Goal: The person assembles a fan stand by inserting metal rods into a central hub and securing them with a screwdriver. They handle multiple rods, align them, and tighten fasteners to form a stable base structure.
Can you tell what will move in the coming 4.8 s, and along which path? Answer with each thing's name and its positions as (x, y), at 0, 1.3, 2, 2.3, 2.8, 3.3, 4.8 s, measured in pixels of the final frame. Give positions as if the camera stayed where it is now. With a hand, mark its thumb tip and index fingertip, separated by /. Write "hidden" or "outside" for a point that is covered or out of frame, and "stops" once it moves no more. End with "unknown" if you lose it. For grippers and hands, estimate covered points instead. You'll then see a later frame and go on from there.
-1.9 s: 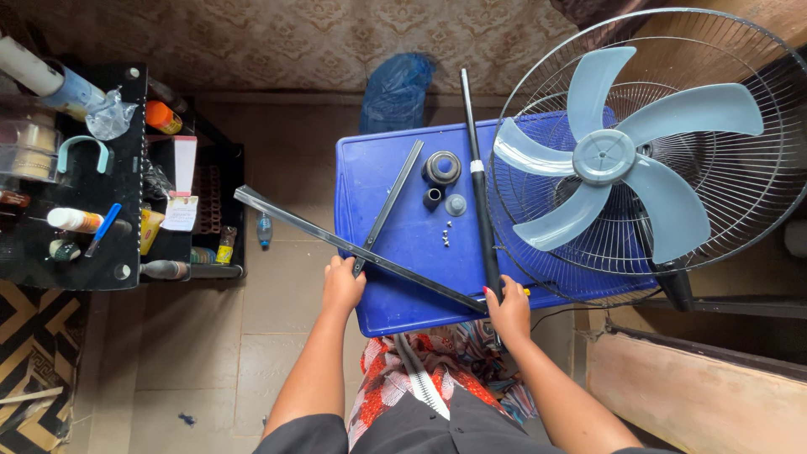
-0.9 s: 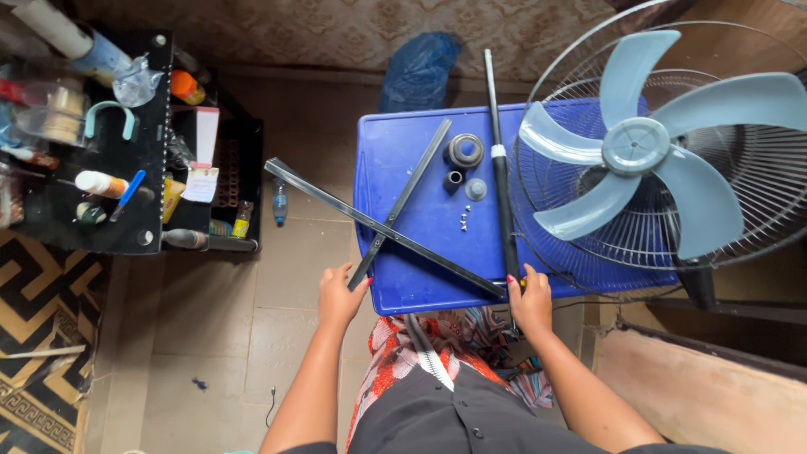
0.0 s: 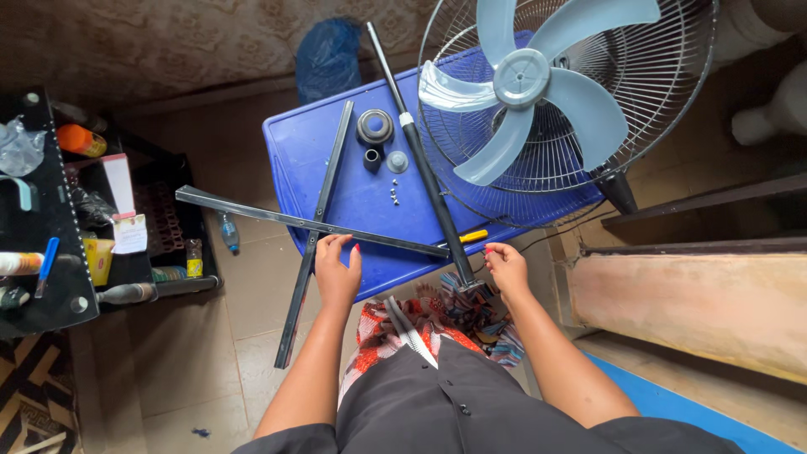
black fan pole with white collar: (420, 154) (408, 155) (399, 101) (363, 94) (325, 82) (276, 100) (298, 148)
metal cross-shaped fan base: (315, 227) (314, 231) (324, 231) (327, 232) (317, 251) stops
left hand: (355, 250)/(350, 238) (296, 325)/(285, 305) (318, 326)/(305, 305) (324, 325)/(304, 306) (284, 252)/(267, 236) (266, 193)/(200, 138) (281, 217)/(272, 179)
right hand: (490, 254)/(487, 247) (429, 234)/(436, 220) (404, 225)/(396, 215) (366, 234)/(358, 212) (325, 221)/(321, 198) (306, 226)/(289, 200) (308, 248)/(310, 237)

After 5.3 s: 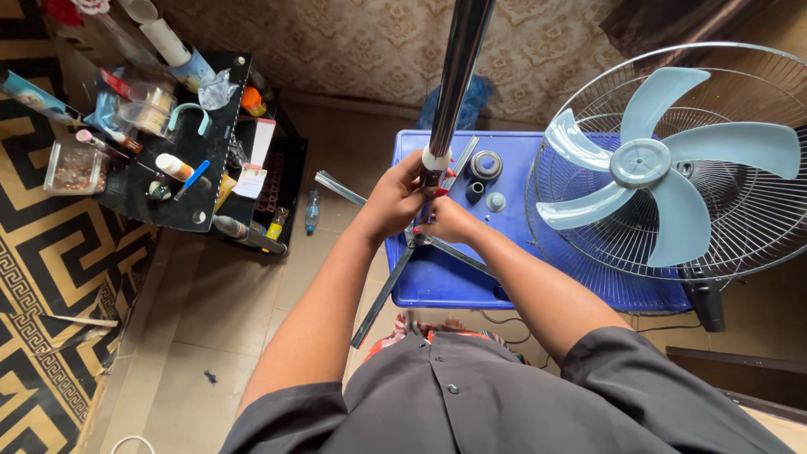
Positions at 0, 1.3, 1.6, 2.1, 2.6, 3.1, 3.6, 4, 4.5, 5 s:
black fan pole with white collar: (436, 154) (441, 149) (435, 146) (427, 152) (416, 153) (440, 153) (458, 149) stops
small silver screw: (485, 232) (485, 232) (485, 232) (485, 232) (479, 232) (431, 242) stops
right hand: (418, 231)/(422, 224) (449, 254)/(454, 228) (493, 251)/(497, 241) (478, 235)/(492, 237) (481, 234)/(485, 236) (436, 241)/(434, 241) (433, 240)/(433, 239) (433, 239)/(441, 240) (433, 241)/(435, 235) (435, 240)/(438, 244)

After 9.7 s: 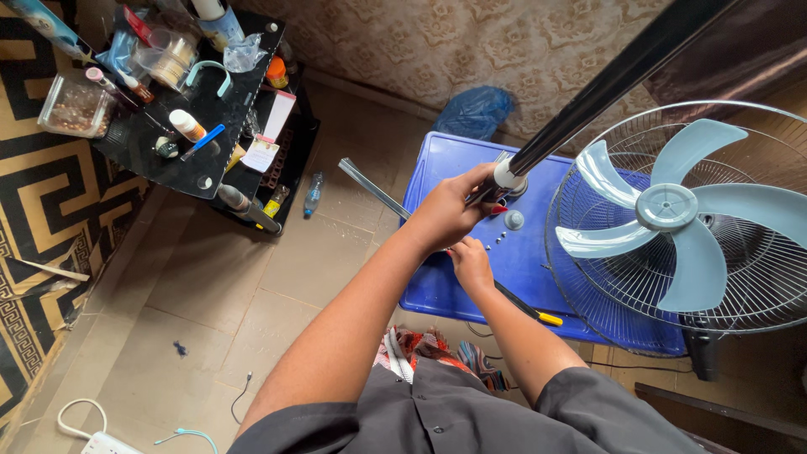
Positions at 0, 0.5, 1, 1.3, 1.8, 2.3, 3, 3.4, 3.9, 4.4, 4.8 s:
right hand: (452, 250)/(448, 244) (451, 250)/(450, 244) (451, 245)/(447, 242) (444, 239)/(444, 235) (441, 231)/(442, 227) (443, 236)/(443, 222) (445, 244)/(446, 236) (445, 238)/(437, 228) (445, 245)/(444, 239) (451, 246)/(449, 246) (447, 246)/(451, 238)

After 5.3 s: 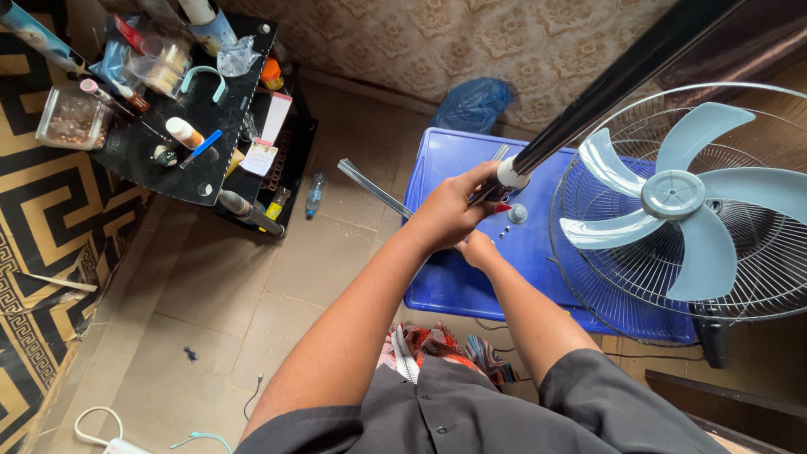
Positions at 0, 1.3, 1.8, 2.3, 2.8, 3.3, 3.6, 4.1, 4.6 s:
black fan pole with white collar: (521, 165) (519, 168) (520, 166) (523, 169) (520, 162) (501, 151) (497, 154) stops
right hand: (451, 242)/(458, 237) (447, 244)/(452, 236) (445, 242)/(445, 231) (453, 239)/(455, 234) (531, 282)/(534, 276) (557, 311)/(557, 299) (556, 311)/(557, 303) (548, 312)/(554, 306) (559, 312)/(556, 305)

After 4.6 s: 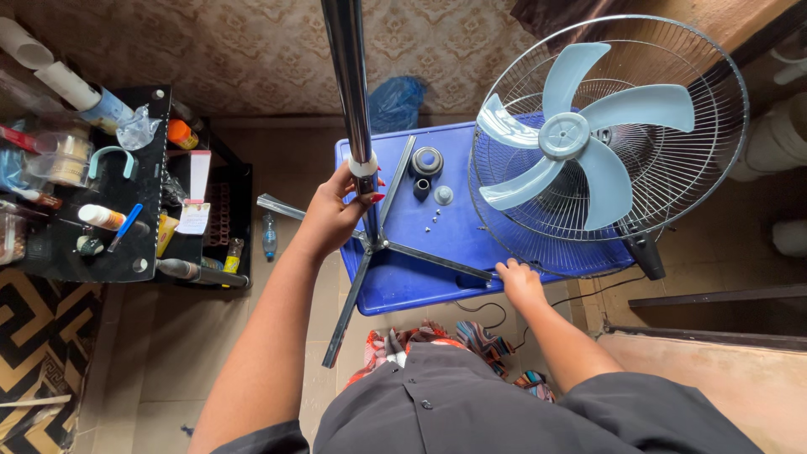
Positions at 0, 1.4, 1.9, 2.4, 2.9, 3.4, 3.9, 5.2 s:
black fan pole with white collar: (362, 154) (379, 153) stops
yellow-handled screwdriver: (497, 274) (398, 239) (392, 244) (391, 242) (391, 242) (394, 241) (398, 243) (415, 259)
right hand: (507, 276)/(504, 271) (403, 243)/(405, 240) (398, 243)/(404, 242) (397, 246)/(401, 242) (397, 244)/(396, 240) (396, 245)/(397, 239) (401, 246)/(401, 239) (419, 262)/(420, 253)

